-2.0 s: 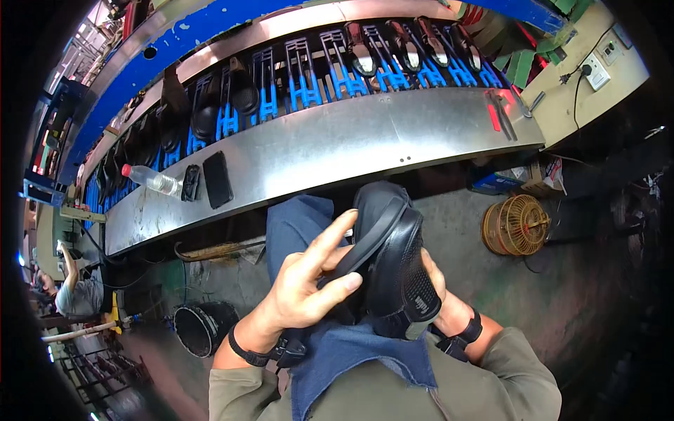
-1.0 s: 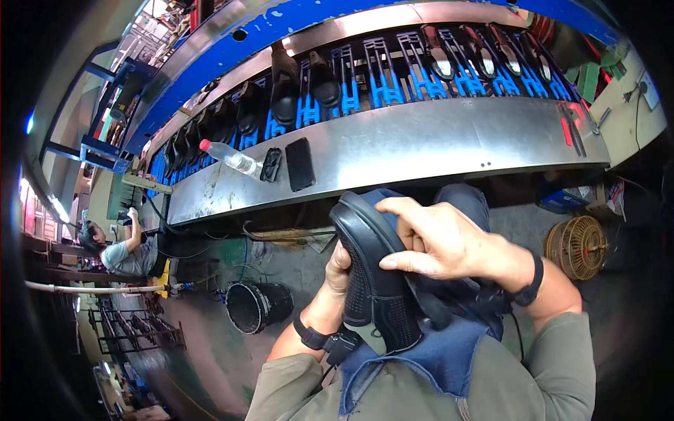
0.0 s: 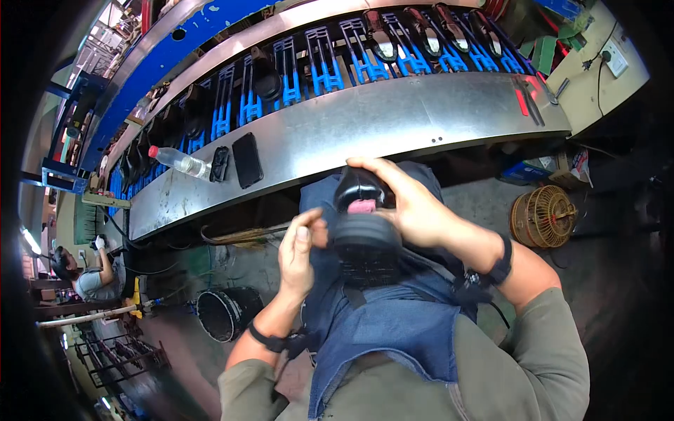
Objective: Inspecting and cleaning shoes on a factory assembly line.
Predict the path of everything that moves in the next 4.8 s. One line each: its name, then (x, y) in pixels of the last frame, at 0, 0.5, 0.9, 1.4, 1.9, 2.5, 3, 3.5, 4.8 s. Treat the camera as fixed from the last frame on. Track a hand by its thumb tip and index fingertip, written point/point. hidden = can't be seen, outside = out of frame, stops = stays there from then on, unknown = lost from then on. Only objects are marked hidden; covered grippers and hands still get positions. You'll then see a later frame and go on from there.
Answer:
black slip-on shoe on a green last: (363, 219) (370, 230) (370, 209) (374, 203) (350, 230) (336, 232) (422, 213) (310, 98) (271, 74)
black slip-on shoe on a green last: (380, 37) (380, 37) (380, 37) (380, 37) (380, 37) (380, 37) (380, 37) (364, 47) (412, 285)
black rubber sole: (366, 247) (375, 268) (371, 218) (371, 191) (352, 231) (352, 214) (427, 225) hidden hidden
left hand: (307, 223)/(323, 212) (361, 322)/(366, 315) (368, 241)/(362, 214) (362, 189)/(358, 175) (324, 195)/(349, 169) (296, 199)/(326, 191) (415, 234)/(401, 194) (307, 73)/(281, 69) (331, 243)/(324, 231)
right hand: (360, 213)/(352, 161) (397, 311)/(398, 303) (378, 230)/(385, 202) (372, 192)/(388, 167) (357, 190)/(341, 182) (377, 255)/(371, 215) (458, 160)/(437, 178) (365, 71)/(374, 47) (445, 213)/(419, 200)

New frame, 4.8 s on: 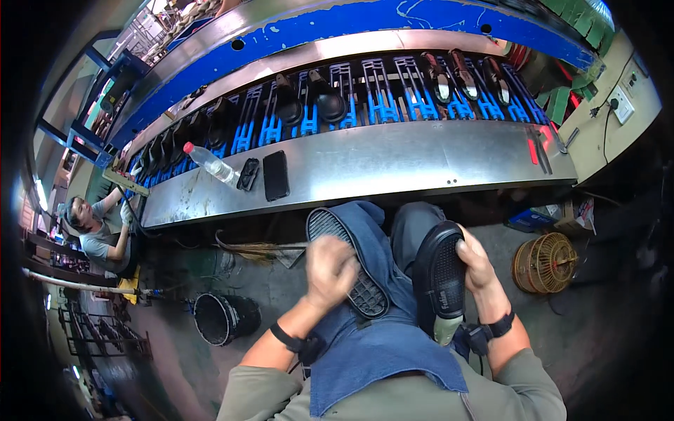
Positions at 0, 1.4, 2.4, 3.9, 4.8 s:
black slip-on shoe on a green last: (442, 279) (409, 288) (412, 284) (354, 246) (355, 289)
black rubber sole: (349, 263) (372, 274) (378, 278) (374, 213) (366, 259)
left hand: (353, 261)/(350, 249) (356, 252)/(396, 248) (392, 312)/(388, 246) (335, 242)/(357, 213) (343, 257)/(328, 210)
right hand: (460, 242)/(438, 230) (438, 290)/(392, 290) (433, 288)/(402, 300) (375, 294)/(385, 252) (385, 260)/(354, 226)

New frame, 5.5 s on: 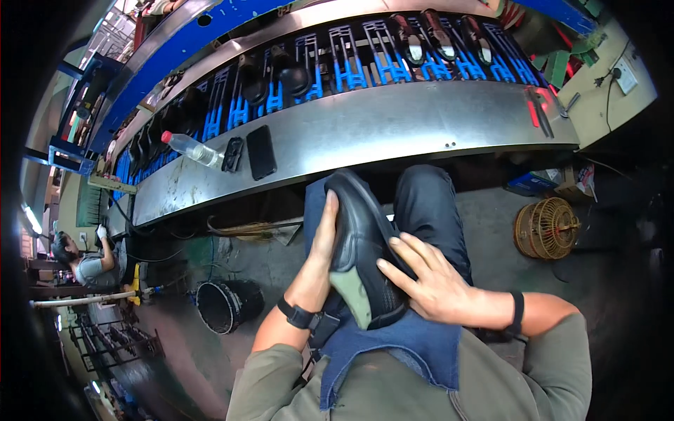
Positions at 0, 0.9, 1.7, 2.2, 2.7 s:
black slip-on shoe on a green last: (360, 253) (386, 211) (389, 166) (382, 200) (367, 206)
black rubber sole: (383, 232) (390, 261) (390, 173) (382, 221) (359, 160)
left hand: (332, 191)/(368, 196) (378, 303)/(379, 296) (378, 181)/(375, 165) (370, 198)/(373, 171) (379, 210)/(335, 154)
right hand: (412, 287)/(382, 266) (409, 297)/(411, 289) (393, 181)/(408, 156) (387, 200)/(373, 186) (373, 196)/(381, 135)

